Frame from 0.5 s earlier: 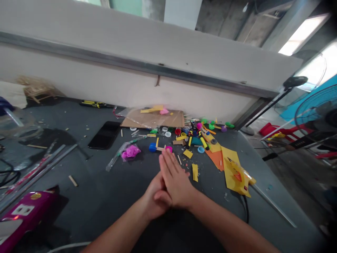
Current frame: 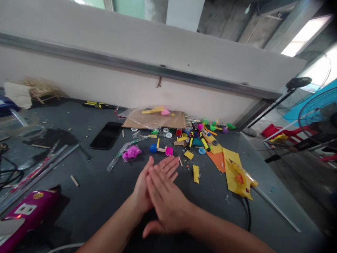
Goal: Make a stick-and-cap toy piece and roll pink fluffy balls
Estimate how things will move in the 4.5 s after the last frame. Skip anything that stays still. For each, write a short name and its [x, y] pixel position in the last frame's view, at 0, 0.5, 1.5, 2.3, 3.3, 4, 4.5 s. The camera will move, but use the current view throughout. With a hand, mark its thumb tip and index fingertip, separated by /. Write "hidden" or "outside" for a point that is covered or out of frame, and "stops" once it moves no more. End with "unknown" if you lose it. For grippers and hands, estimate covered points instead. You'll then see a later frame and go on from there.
left hand: [159, 159]/[179, 159] [163, 160]/[178, 157] [169, 166]/[174, 165] [170, 164]/[174, 171] [172, 166]/[172, 169] stops
right hand: [144, 233]/[149, 174] [148, 214]/[155, 164] [167, 173]/[167, 167] [170, 169]/[168, 165] [167, 171]/[167, 163] [167, 171]/[168, 163] [166, 173]/[165, 162]

